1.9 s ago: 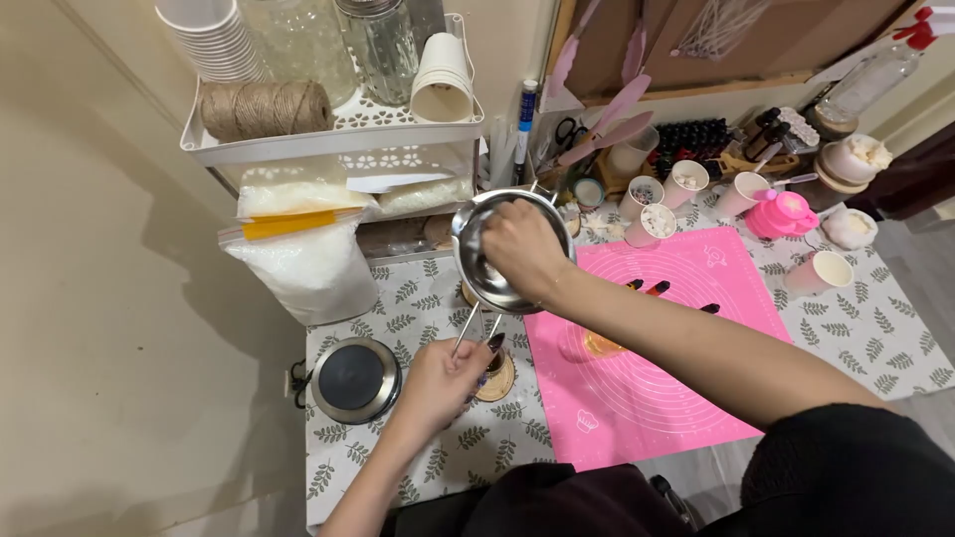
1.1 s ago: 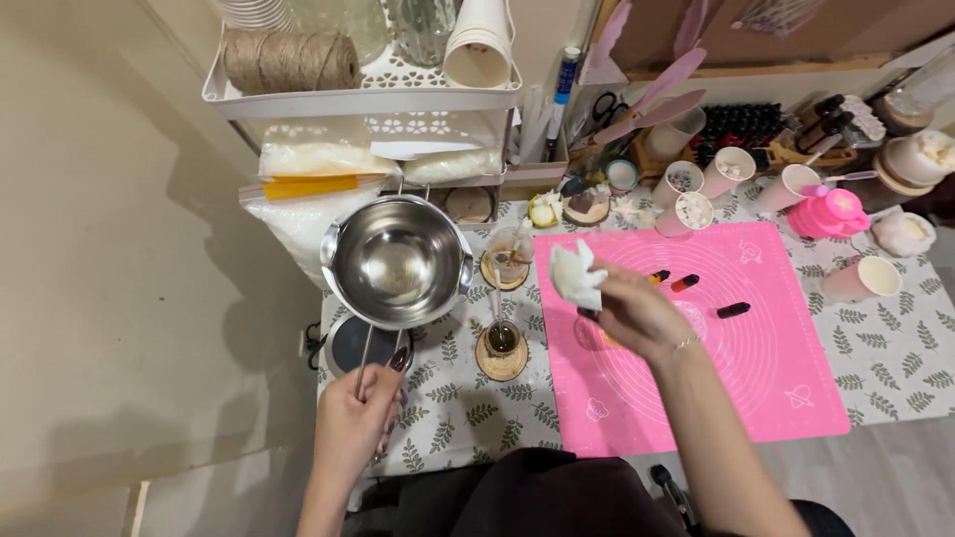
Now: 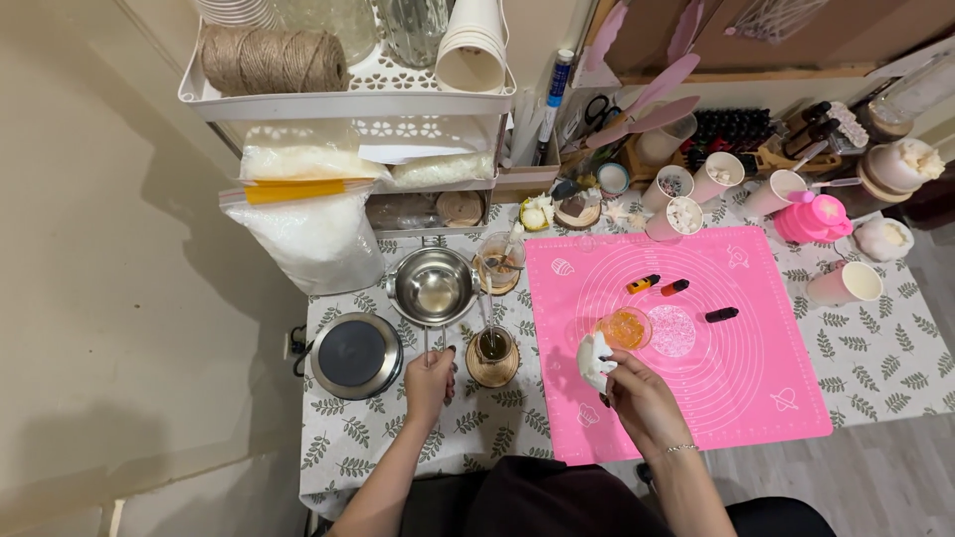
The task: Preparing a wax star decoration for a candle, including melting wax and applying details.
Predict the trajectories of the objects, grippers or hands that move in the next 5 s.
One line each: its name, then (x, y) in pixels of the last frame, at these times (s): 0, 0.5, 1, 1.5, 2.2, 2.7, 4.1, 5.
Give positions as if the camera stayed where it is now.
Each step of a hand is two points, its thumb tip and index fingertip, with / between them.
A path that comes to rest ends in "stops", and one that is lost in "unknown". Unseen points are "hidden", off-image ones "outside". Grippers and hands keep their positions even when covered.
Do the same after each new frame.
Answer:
crumpled white tissue: (595, 361) (583, 352) (599, 357) (810, 361) outside (932, 376) hidden hidden
left hand: (451, 351)/(451, 371) (447, 380)/(452, 386) (461, 378)/(461, 379) (549, 346)/(538, 313) (906, 302)/(884, 248) (930, 298)/(926, 250) unknown
right hand: (611, 368)/(603, 358) (601, 361)/(593, 353) (616, 366)/(600, 360) (826, 373)/(806, 354) outside (937, 386)/(925, 383) (798, 367)/(792, 360) (860, 365)/(852, 353)

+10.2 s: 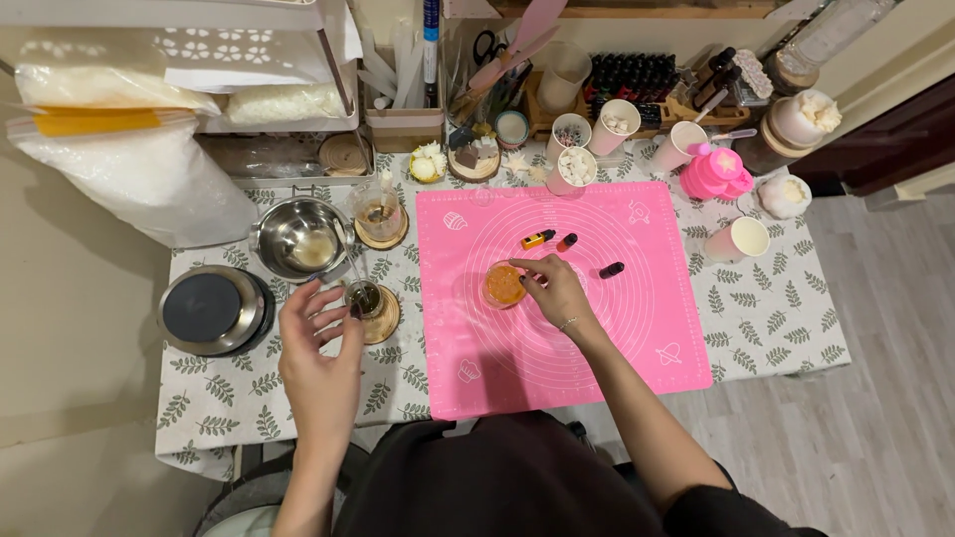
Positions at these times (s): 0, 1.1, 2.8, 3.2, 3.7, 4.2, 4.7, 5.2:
pale green electric fan: (239, 525) (239, 525) (239, 525) outside outside outside outside outside
left hand: (352, 319)/(314, 284) (380, 320)/(382, 306) unknown
right hand: (525, 281)/(512, 263) (547, 281)/(540, 292) (546, 293)/(517, 303) (437, 413)/(419, 412) (483, 428)/(463, 427) (491, 426)/(474, 422) (404, 489)/(397, 473) outside

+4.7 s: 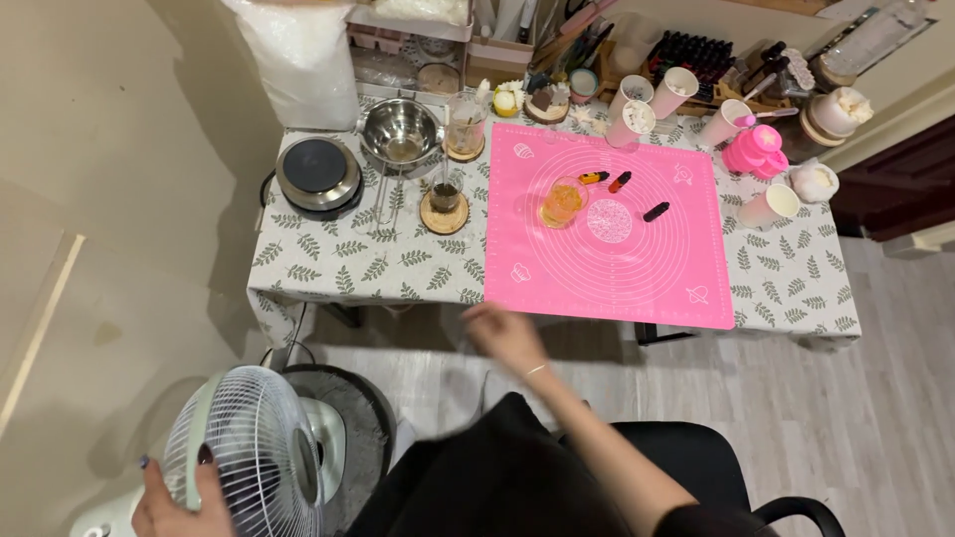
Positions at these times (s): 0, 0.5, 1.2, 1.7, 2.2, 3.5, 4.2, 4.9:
pale green electric fan: (231, 459) outside (227, 516) (234, 515) (240, 516) (276, 501) (278, 487) (255, 484)
left hand: (207, 469)/(150, 474) outside (139, 497)/(126, 516) (94, 509)/(98, 523) (96, 523)/(144, 492) (141, 476)/(124, 480) (117, 522)/(135, 535) outside
right hand: (473, 328)/(467, 318) outside/(235, 478) outside outside (225, 531)/(285, 518) outside outside outside

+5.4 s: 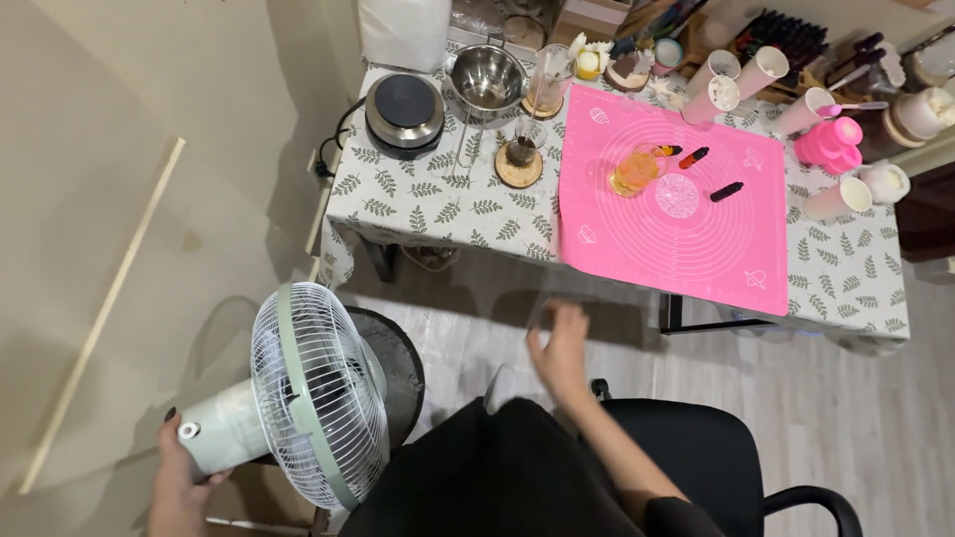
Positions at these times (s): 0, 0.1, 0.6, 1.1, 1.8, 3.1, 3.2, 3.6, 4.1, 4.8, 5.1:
pale green electric fan: (298, 403) (297, 404) (293, 403) (282, 359) (282, 359) (282, 359) (282, 359) (282, 359) (282, 359) (282, 359) (261, 377)
left hand: (173, 413)/(206, 423) (174, 412)/(208, 423) (147, 439)/(152, 432) (363, 350)/(299, 332) (576, 250)/(577, 220) (590, 255)/(576, 203) (593, 253)/(575, 202) (597, 263)/(572, 202) (607, 266)/(574, 207) (264, 471)/(218, 506) (256, 450)/(212, 490)
right hand: (534, 331)/(548, 307) (553, 293)/(586, 260) (536, 302)/(555, 245) (531, 301)/(551, 250) (602, 282)/(592, 257) (614, 208)/(655, 177) (615, 205)/(654, 170) (621, 197)/(643, 159) (622, 202)/(640, 163) (489, 281)/(476, 262) (344, 365)/(330, 328)

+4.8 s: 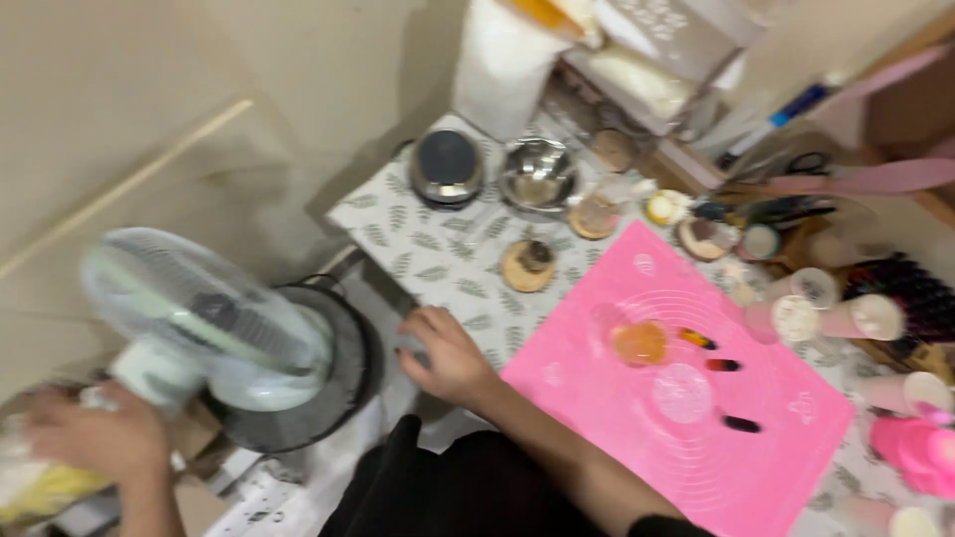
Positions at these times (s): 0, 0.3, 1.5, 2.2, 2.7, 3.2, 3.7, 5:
pale green electric fan: (194, 321) (253, 304) (284, 322) (260, 327) (234, 317) stops
glass cup with orange wax: (639, 343) (639, 343) (639, 343) (639, 343) (639, 343) (639, 343) (658, 333) (678, 258)
left hand: (137, 387)/(81, 391) (166, 362)/(117, 371) (121, 336)/(107, 345) (117, 312)/(81, 313) (253, 303)/(233, 270) (571, 375)/(573, 346) (604, 391)/(602, 320) (594, 394)/(597, 327)
right hand: (408, 351)/(407, 326) (235, 343)/(247, 304) (211, 400)/(235, 389) (200, 404)/(228, 403) (530, 388)/(539, 387) (638, 368)/(691, 319) (639, 360)/(665, 311) (649, 271)/(704, 255)

